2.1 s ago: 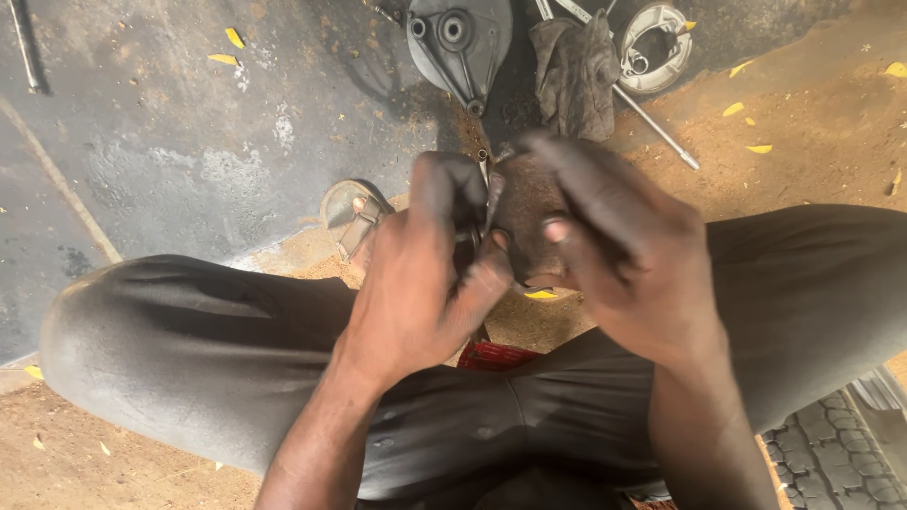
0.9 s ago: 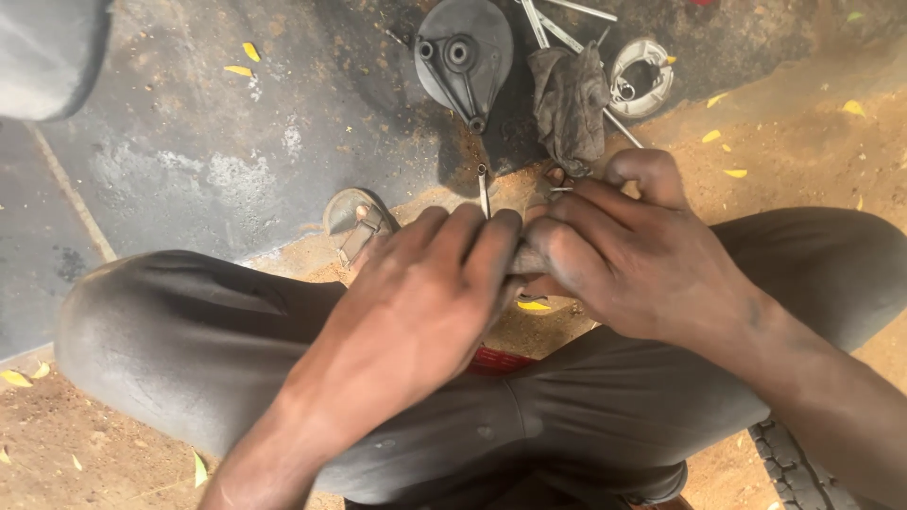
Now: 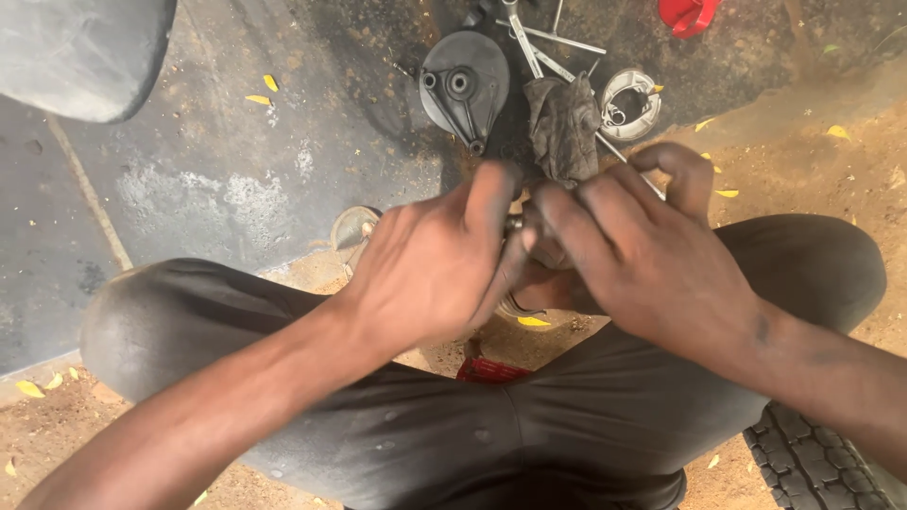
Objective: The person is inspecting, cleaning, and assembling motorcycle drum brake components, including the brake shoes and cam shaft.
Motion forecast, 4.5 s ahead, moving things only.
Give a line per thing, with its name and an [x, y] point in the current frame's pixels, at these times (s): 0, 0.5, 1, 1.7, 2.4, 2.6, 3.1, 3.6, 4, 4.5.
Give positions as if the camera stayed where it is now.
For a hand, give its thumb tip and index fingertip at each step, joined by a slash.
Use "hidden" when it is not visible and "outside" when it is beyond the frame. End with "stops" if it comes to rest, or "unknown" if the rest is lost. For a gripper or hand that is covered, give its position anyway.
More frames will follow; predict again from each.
dark brown piece of sandpaper: [546, 241] [520, 302] hidden hidden hidden hidden [506, 401] [482, 451] [505, 351] [486, 353]
left hand: [517, 227]/[497, 184] [548, 295]/[483, 239] [531, 252]/[510, 261] [495, 265]/[478, 297] [506, 305]/[504, 293] [543, 312]/[529, 294] [506, 342]/[497, 319] [455, 365]/[430, 340] [507, 316]/[440, 271] [448, 244]/[435, 268]
right hand: [558, 252]/[549, 189] [555, 299]/[563, 267] [585, 433]/[576, 403] [560, 430]/[541, 409] [530, 425]/[537, 394] [537, 492]/[541, 473] [534, 375]/[542, 375] [485, 355]/[493, 340] [493, 322]/[509, 327] [495, 316]/[500, 311]

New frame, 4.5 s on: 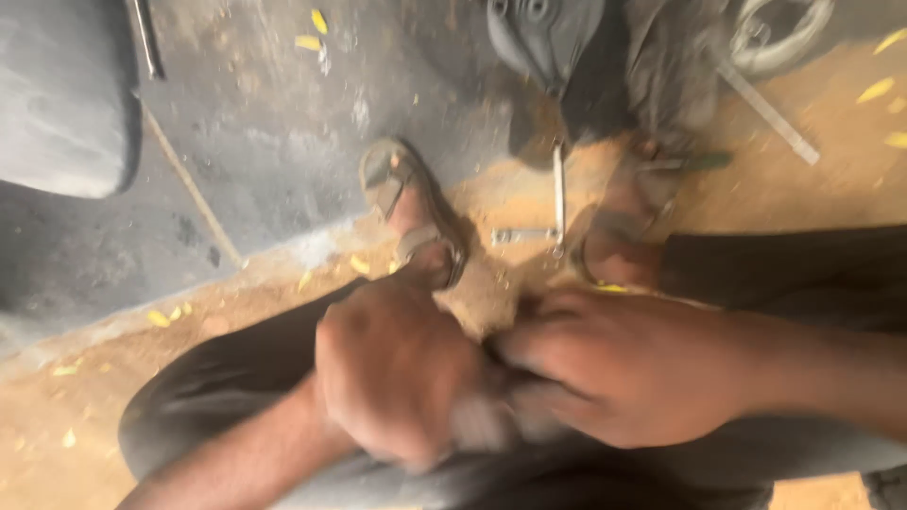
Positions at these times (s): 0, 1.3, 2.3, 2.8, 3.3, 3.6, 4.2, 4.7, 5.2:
metal brake cam shaft: hidden hidden [514, 283] [512, 295] [515, 301] [511, 311] hidden hidden hidden
dark brown piece of sandpaper: [503, 414] hidden hidden [543, 301] [547, 310] [536, 312] [516, 316] [563, 354] [576, 424]
left hand: [458, 300]/[447, 316] [417, 310]/[387, 325] [498, 302]/[465, 271] [474, 310]/[474, 289] [477, 302]/[471, 299] [499, 317]/[470, 325] [511, 299]/[458, 302] [509, 298]/[513, 264] [497, 267]/[497, 263]
right hand: [519, 370]/[528, 358] [604, 306]/[597, 286] [557, 308]/[559, 273] [592, 322]/[556, 254] [568, 299]/[539, 272] [552, 291]/[543, 278] [535, 345]/[544, 319] [544, 361]/[560, 354] [590, 400]/[573, 387]

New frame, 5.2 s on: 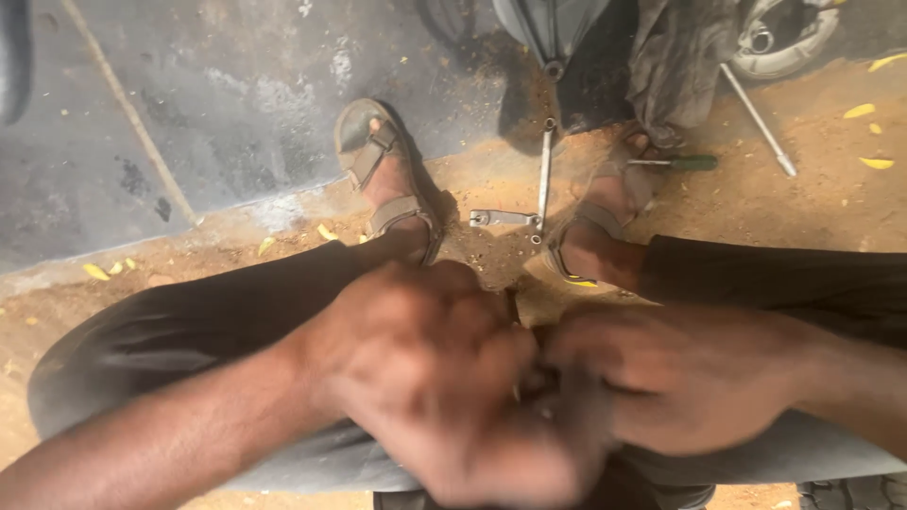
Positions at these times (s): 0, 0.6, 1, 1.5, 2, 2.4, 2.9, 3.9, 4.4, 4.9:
metal brake cam shaft: hidden [511, 258] [523, 240] [517, 113] [513, 171] [492, 228] [488, 237] [466, 331] [511, 215] [501, 272]
dark brown piece of sandpaper: [570, 411] [537, 351] [508, 298] [492, 179] [453, 204] [422, 224] [436, 259] [466, 314] [473, 288] [480, 264]
left hand: [509, 238]/[508, 235] [509, 287]/[497, 266] [504, 364]/[450, 279] [512, 247]/[456, 184] [455, 231]/[451, 163] [463, 272]/[379, 151] [432, 271]/[414, 259] [513, 364]/[457, 353] [473, 212]/[449, 215] [470, 277]/[447, 289]
right hand: [587, 387]/[568, 373] [539, 318]/[543, 295] [514, 317]/[508, 325] [486, 190]/[474, 180] [489, 222]/[489, 129] [494, 253]/[500, 218] [488, 254]/[492, 236] [502, 322]/[473, 311] [531, 256]/[551, 251] [554, 289]/[552, 252]

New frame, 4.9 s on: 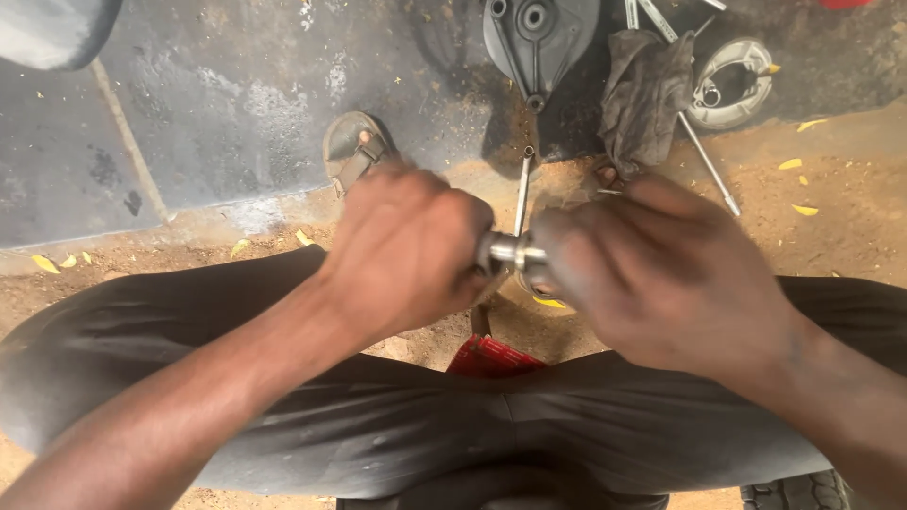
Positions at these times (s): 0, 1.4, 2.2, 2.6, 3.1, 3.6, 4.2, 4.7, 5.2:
metal brake cam shaft: [510, 251] [572, 261] [537, 285] [550, 263] [543, 284] [571, 283] [564, 269] [559, 258] hidden
dark brown piece of sandpaper: [482, 255] [477, 265] [539, 247] hidden hidden hidden hidden hidden hidden
left hand: [470, 267]/[450, 274] [446, 202]/[419, 240] [515, 220]/[519, 187] [517, 217]/[506, 205] [518, 258]/[498, 261] [538, 204]/[487, 246] [522, 252]/[507, 234] [501, 231]/[483, 241] [503, 211]/[487, 226]
right hand: [555, 271]/[559, 233] [626, 269]/[641, 234] [532, 299]/[568, 246] [550, 263]/[565, 230] [547, 301]/[570, 245] [608, 303]/[598, 312] [564, 299]/[569, 261] [568, 285]/[574, 280] [550, 282]/[572, 296]

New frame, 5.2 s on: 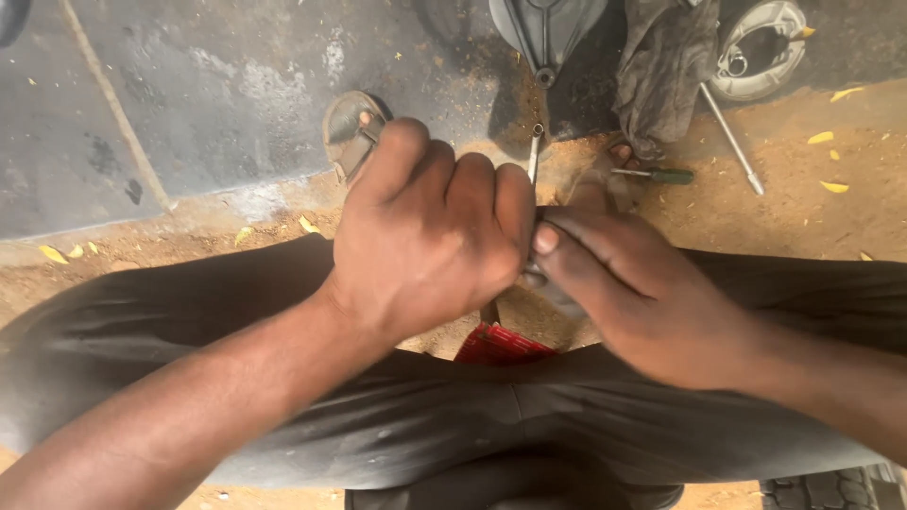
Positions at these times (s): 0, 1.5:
left hand: [486, 193]/[469, 210] [527, 162]/[509, 190]
right hand: [540, 266]/[564, 279] [531, 209]/[514, 156]

